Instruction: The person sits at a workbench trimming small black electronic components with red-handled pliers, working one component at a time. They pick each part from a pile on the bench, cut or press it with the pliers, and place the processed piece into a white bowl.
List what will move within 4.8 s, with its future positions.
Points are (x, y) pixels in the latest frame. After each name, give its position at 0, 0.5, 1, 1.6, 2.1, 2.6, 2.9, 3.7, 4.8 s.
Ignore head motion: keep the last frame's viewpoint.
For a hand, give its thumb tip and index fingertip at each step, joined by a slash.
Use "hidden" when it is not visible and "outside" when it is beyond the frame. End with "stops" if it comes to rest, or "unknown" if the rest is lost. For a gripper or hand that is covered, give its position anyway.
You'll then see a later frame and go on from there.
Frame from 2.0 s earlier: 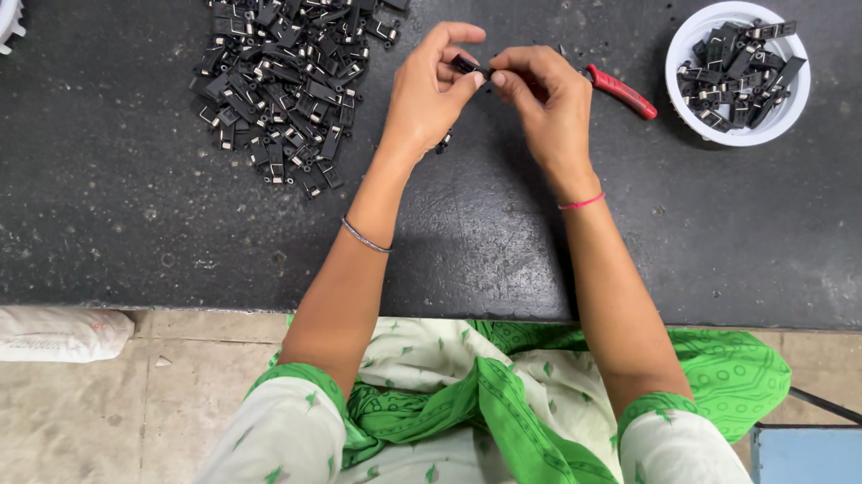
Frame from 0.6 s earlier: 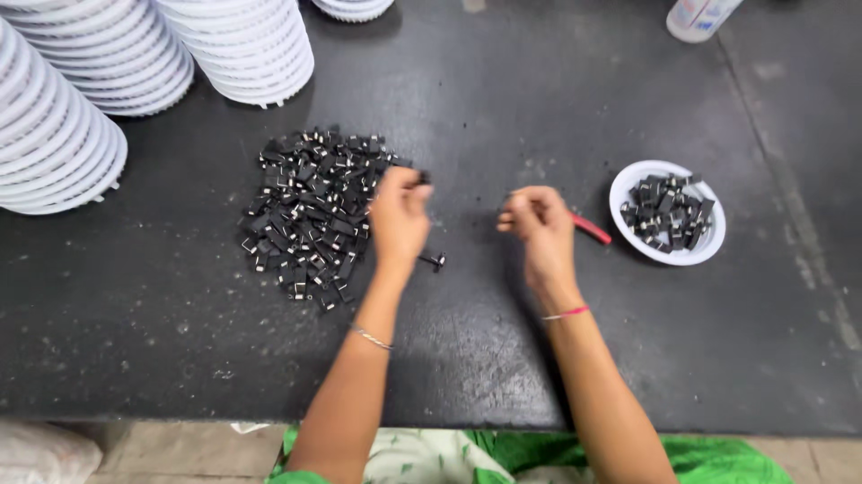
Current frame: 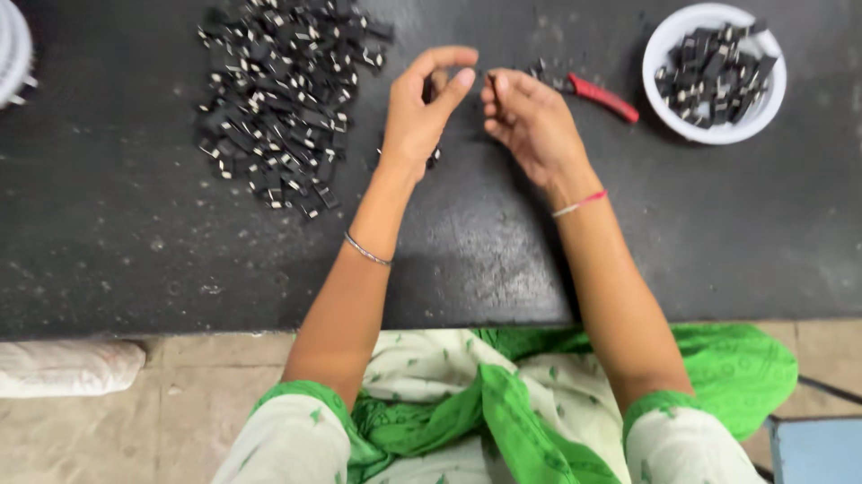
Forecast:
red-handled pliers: (572, 91) (572, 91) (582, 64) (482, 110) (484, 113) (485, 113) (484, 113) (566, 105) (566, 105)
small black component: (430, 89) (411, 86) (413, 87) (405, 82) (406, 84) (404, 84) (404, 84) (422, 94) (450, 86)
left hand: (469, 78)/(468, 66) (446, 67)/(446, 64) (449, 74)/(452, 66) (438, 67)/(445, 60) (440, 70)/(447, 62) (440, 71)/(446, 64) (440, 73)/(444, 67) (459, 85)/(456, 70) (450, 76)/(449, 57)
right hand: (507, 82)/(492, 81) (522, 122)/(567, 74) (566, 69)/(587, 47) (467, 119)/(484, 73) (463, 120)/(477, 72) (462, 123)/(475, 74) (462, 122)/(477, 80) (506, 102)/(523, 64) (479, 98)/(481, 89)

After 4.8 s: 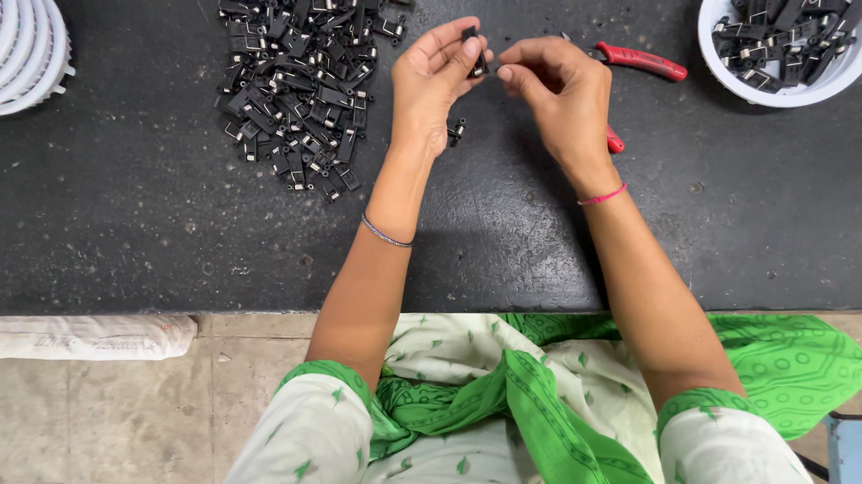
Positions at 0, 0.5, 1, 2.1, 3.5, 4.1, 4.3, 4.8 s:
small black component: (455, 132) (455, 132) (455, 132) (455, 132) (493, 56) (428, 55) (454, 55) (434, 58)
left hand: (476, 43)/(475, 22) (481, 45)/(478, 28) (483, 45)/(477, 29) (432, 83)/(429, 58) (492, 61)/(495, 48) (415, 25)/(419, 13) (483, 48)/(488, 42) (466, 39)/(468, 36)
right hand: (506, 66)/(509, 56) (503, 65)/(505, 57) (506, 70)/(506, 60) (826, 19)/(842, 29) (509, 66)/(507, 72) (534, 52)/(530, 54) (519, 65)/(509, 68) (554, 94)/(603, 29)

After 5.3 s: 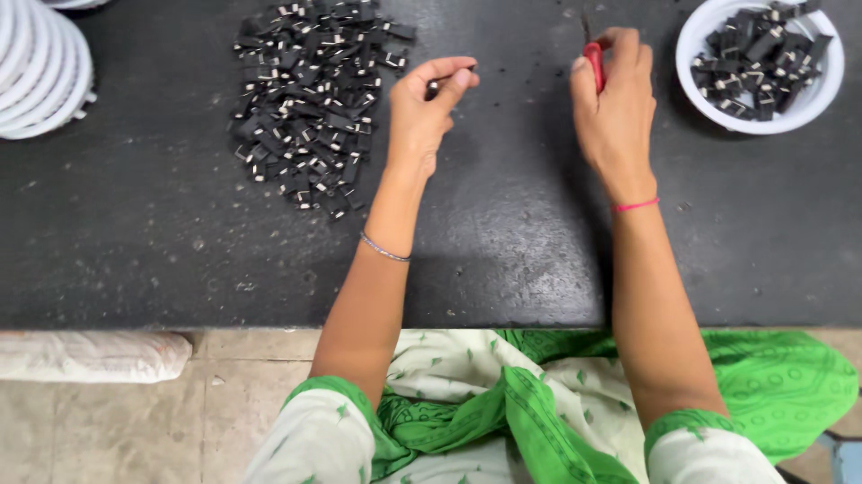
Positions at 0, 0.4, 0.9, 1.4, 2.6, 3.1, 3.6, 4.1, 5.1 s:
red-handled pliers: (594, 62) (507, 107) (510, 110) (510, 111) (600, 94) stops
small black component: (432, 89) (435, 86) (436, 89) (435, 89) (473, 107) (490, 100) (495, 104) (497, 98) (492, 95)
left hand: (467, 74)/(470, 62) (469, 72)/(473, 63) (471, 77)/(476, 70) (470, 79)/(475, 71) (469, 84)/(470, 66) (484, 92)/(481, 68) (492, 94)/(474, 64) (485, 92)/(469, 65) (489, 82)/(457, 49)
right hand: (580, 67)/(599, 36) (501, 112)/(510, 68) (502, 118)/(507, 74) (509, 118)/(506, 80) (545, 73)/(542, 66) (512, 93)/(510, 82) stops

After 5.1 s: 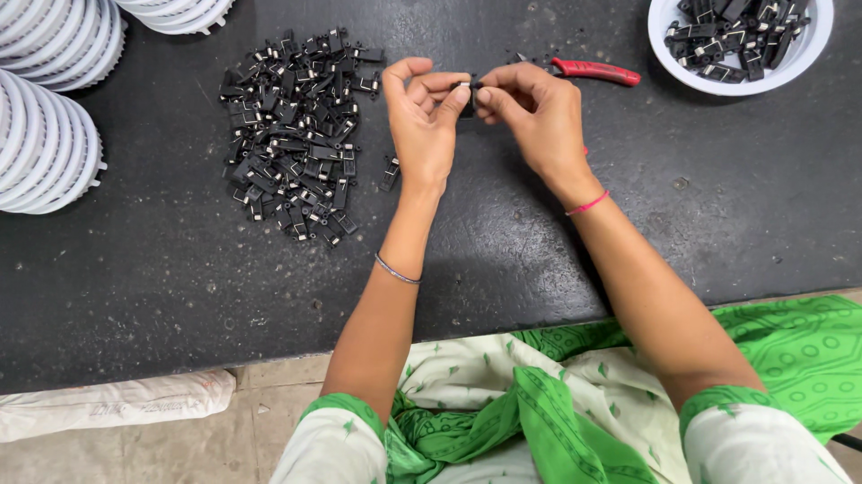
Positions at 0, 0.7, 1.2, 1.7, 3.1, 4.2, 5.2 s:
small black component: (470, 100) (468, 113) (533, 40) hidden hidden hidden hidden
pile of black components: (292, 132) (292, 132) (292, 132) (292, 132) (309, 130) (304, 115) (304, 115)
left hand: (465, 88)/(427, 62) (466, 104)/(444, 72) (464, 90)/(407, 31) (387, 71)/(346, 39) (399, 107)/(324, 84) (482, 84)/(479, 63) (485, 91)/(482, 56)
right hand: (486, 90)/(486, 86) (481, 111)/(483, 103) (557, 48)/(564, 51) outside/(763, 3) (551, 40)/(553, 39) (501, 93)/(502, 81) (512, 85)/(512, 58)

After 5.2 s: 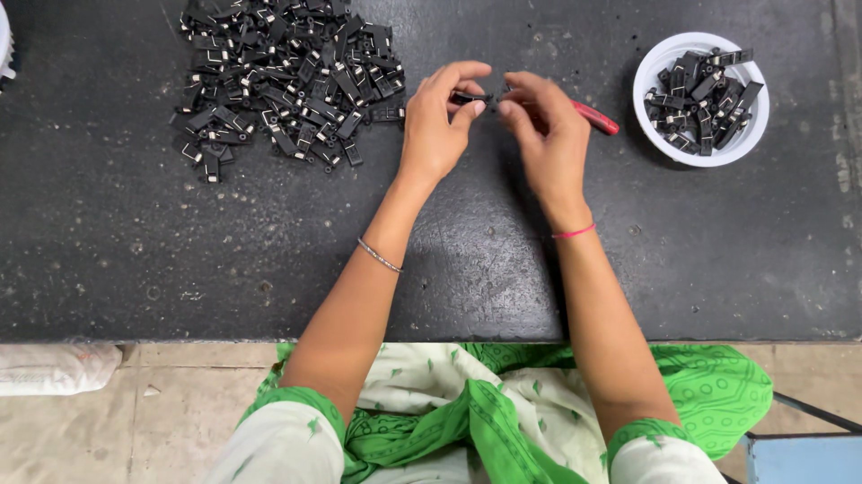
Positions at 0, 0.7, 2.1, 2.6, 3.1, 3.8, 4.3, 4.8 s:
red-handled pliers: (582, 114) (582, 114) (582, 114) (536, 115) (504, 117) (494, 125) stops
small black component: (470, 98) (480, 88) (444, 99) (424, 96) (416, 86) stops
left hand: (478, 105)/(484, 70) (483, 97)/(484, 97) (470, 91)/(474, 90) (450, 87)/(457, 81) (441, 79)/(447, 68) (445, 83)/(453, 72) stops
right hand: (508, 107)/(513, 81) (490, 114)/(492, 108) (498, 114)/(502, 113) (522, 127)/(553, 95) (482, 118)/(502, 84) (470, 131)/(488, 89) stops

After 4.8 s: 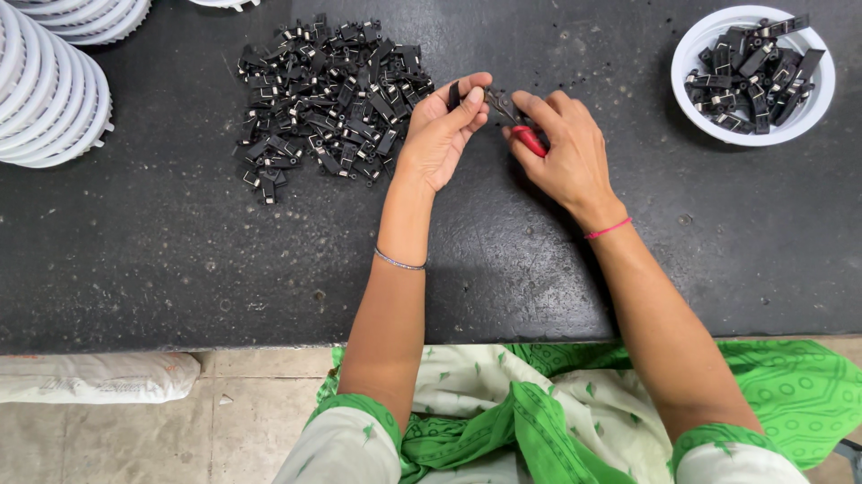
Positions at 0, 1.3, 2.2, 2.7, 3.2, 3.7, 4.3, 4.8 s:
red-handled pliers: (525, 128) (603, 107) stops
small black component: (454, 95) (479, 110) (501, 103) (503, 110) (488, 108) (709, 77) hidden hidden
left hand: (478, 94)/(486, 81) (468, 84)/(493, 89) (502, 96)/(512, 89) (506, 105)/(514, 98) (489, 102)/(493, 94) (431, 73)/(417, 48) (435, 117)/(415, 85) (385, 66)/(379, 67)
right hand: (509, 134)/(518, 99) (553, 95)/(558, 90) (520, 120)/(544, 100) (514, 129)/(541, 117) (501, 130)/(526, 116) (691, 57)/(706, 75) (562, 102)/(561, 97) (544, 106)/(548, 99)

